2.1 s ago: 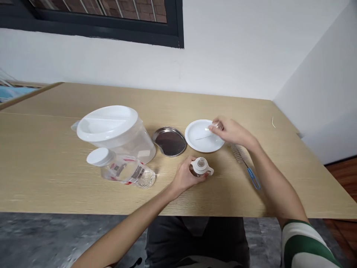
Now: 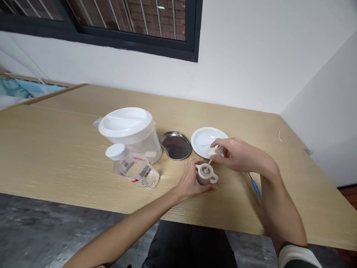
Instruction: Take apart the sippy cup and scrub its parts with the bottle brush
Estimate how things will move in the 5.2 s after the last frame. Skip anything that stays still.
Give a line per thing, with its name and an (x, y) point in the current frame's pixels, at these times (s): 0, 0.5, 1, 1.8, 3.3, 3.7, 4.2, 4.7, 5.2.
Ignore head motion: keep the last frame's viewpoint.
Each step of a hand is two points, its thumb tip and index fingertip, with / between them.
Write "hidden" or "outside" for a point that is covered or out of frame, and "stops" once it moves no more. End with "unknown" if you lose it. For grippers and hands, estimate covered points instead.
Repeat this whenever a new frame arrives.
white screw ring: (216, 151) (210, 140) (227, 128) (216, 143) (207, 139) (204, 136) (204, 138) (221, 138) (218, 145)
clear silicone nipple: (219, 150) (225, 138) (232, 127) hidden (207, 141) (203, 140) (200, 142) (198, 144) (196, 145)
small translucent straw: (210, 162) (208, 147) (206, 133) (201, 141) hidden hidden hidden hidden (206, 145)
left hand: (214, 186)/(202, 162) (212, 145)/(212, 152) (204, 136)/(201, 146) (201, 145)/(203, 141) (206, 141)/(206, 137) (204, 138)/(197, 134) (207, 146)/(201, 137) (205, 147)/(201, 140) (202, 141)/(201, 141)
right hand: (213, 157)/(212, 153) (209, 137)/(216, 145) (231, 113)/(227, 127) (217, 146)/(216, 143) (212, 140)/(208, 137) (206, 136)/(207, 134) (203, 141)/(208, 140) (213, 141)/(219, 134) (219, 147)/(217, 144)

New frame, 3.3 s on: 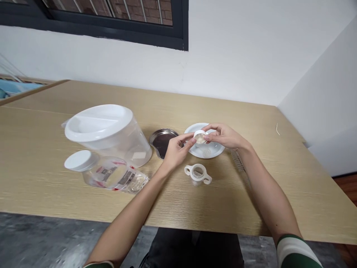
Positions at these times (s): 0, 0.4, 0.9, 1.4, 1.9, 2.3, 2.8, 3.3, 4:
white screw ring: (200, 136) (197, 133) (197, 136) (215, 134) (213, 142) (215, 143) (215, 146) stops
clear silicone nipple: (200, 138) (195, 138) (192, 140) (192, 142) (188, 143) (191, 144) (198, 142) stops
left hand: (198, 140)/(198, 134) (195, 137)/(189, 131) (199, 145)/(192, 135) (198, 145)/(194, 138) (194, 139)/(193, 139) (194, 140)/(195, 141) (196, 188)/(204, 170) (198, 183)/(205, 165) (204, 153)/(211, 155)
right hand: (203, 139)/(200, 134) (197, 134)/(199, 131) (194, 140)/(201, 138) (207, 139)/(213, 131) (214, 145)/(212, 141) (214, 146)/(213, 139) (213, 147)/(215, 149) (247, 157)/(255, 166) (259, 183)/(258, 187)

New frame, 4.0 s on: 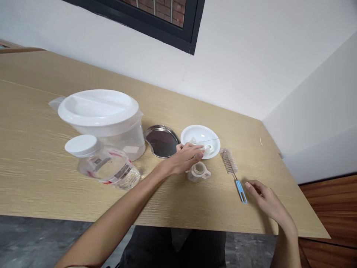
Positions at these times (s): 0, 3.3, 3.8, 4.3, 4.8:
translucent pitcher with white lid: (106, 122) (106, 122) (106, 122) (144, 129) (198, 138)

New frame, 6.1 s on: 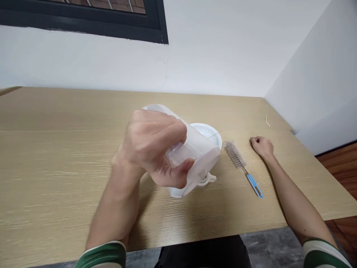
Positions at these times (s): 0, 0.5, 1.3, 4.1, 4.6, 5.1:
translucent pitcher with white lid: (187, 151) (158, 123) (159, 122) (88, 145) (90, 143) (93, 142)
left hand: (198, 163)/(165, 152) (123, 85)/(116, 101) (173, 107)/(155, 110) (7, 121)/(19, 135) unknown

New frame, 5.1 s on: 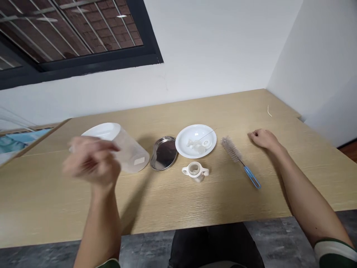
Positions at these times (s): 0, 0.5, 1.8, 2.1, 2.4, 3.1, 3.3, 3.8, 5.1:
bottle brush with blue handle: (240, 161) (240, 162) (216, 134) (212, 137) (214, 139) (210, 138) (213, 137) (210, 140) (211, 143)
clear dome cap: (198, 147) (197, 146) (172, 142) (166, 143) (164, 143) (172, 143) (172, 144) (173, 145) (178, 143)
right hand: (248, 135)/(253, 142) (241, 174)/(251, 172) (219, 145)/(219, 148) (219, 147)/(216, 148) (221, 148)/(218, 146) (219, 152)/(213, 143) (222, 150)/(216, 139) (222, 150)/(215, 141) (223, 148)/(218, 140)

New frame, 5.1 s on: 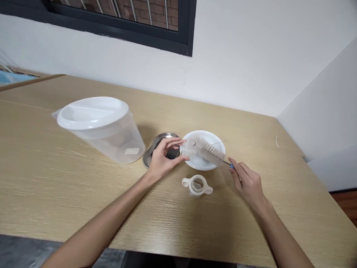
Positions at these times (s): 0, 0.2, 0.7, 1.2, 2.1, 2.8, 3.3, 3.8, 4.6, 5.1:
bottle brush with blue handle: (220, 158) (226, 152) (222, 157) (225, 153) (219, 160) (220, 161) (223, 156) (225, 155) (218, 160) (220, 159)
clear dome cap: (188, 148) (187, 149) (184, 148) (180, 146) (181, 142) (178, 144) (180, 145) (181, 147) (178, 145) (177, 145)
left hand: (188, 160)/(179, 140) (188, 159)/(180, 139) (186, 155)/(183, 140) (182, 150)/(182, 142) (176, 148)/(182, 144) (180, 151)/(180, 137) (183, 153)/(180, 140) (187, 157)/(182, 139) (182, 151)/(179, 139) (179, 149)/(178, 138)

